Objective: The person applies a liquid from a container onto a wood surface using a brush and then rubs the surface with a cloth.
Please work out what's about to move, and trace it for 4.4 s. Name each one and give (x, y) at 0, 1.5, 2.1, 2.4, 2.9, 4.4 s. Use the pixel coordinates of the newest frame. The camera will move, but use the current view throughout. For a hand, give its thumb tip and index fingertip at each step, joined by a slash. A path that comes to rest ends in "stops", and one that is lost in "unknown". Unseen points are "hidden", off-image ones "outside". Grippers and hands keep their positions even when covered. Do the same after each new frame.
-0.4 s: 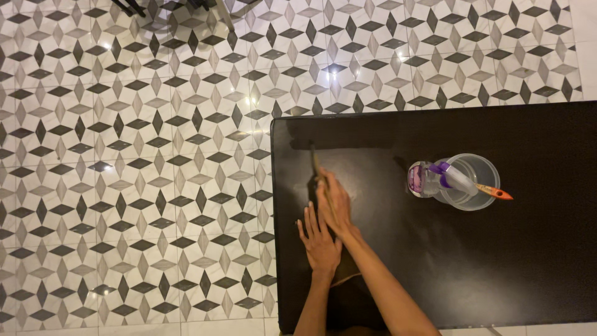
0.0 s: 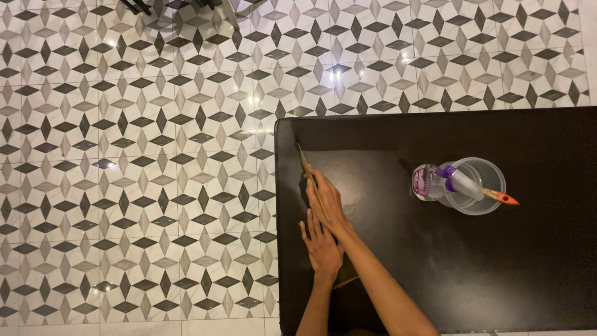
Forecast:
wooden-handled paintbrush with dark bristles: (308, 173) (302, 159) (311, 174) (338, 180) (310, 186) (377, 186)
left hand: (346, 234)/(324, 211) (343, 233)/(322, 213) (343, 233)/(322, 210) (338, 228)/(321, 208) (343, 231)/(324, 208) (335, 227)/(321, 207)
right hand: (312, 180)/(311, 167) (303, 167)/(304, 153) (315, 180)/(315, 167) (338, 187)/(339, 175) (314, 196)/(313, 182) (378, 196)/(379, 185)

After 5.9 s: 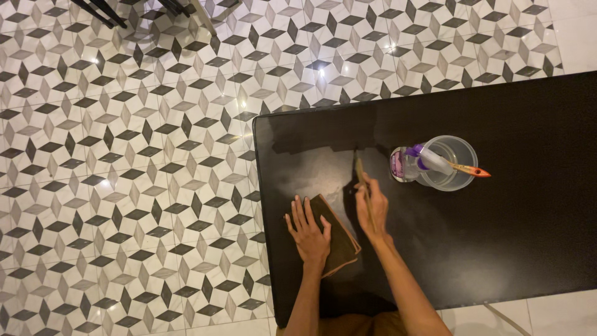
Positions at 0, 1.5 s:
wooden-handled paintbrush with dark bristles: (361, 177) (310, 184)
left hand: (320, 216)/(305, 199) (333, 221)/(308, 200)
right hand: (362, 188)/(364, 175) (312, 194)/(312, 181)

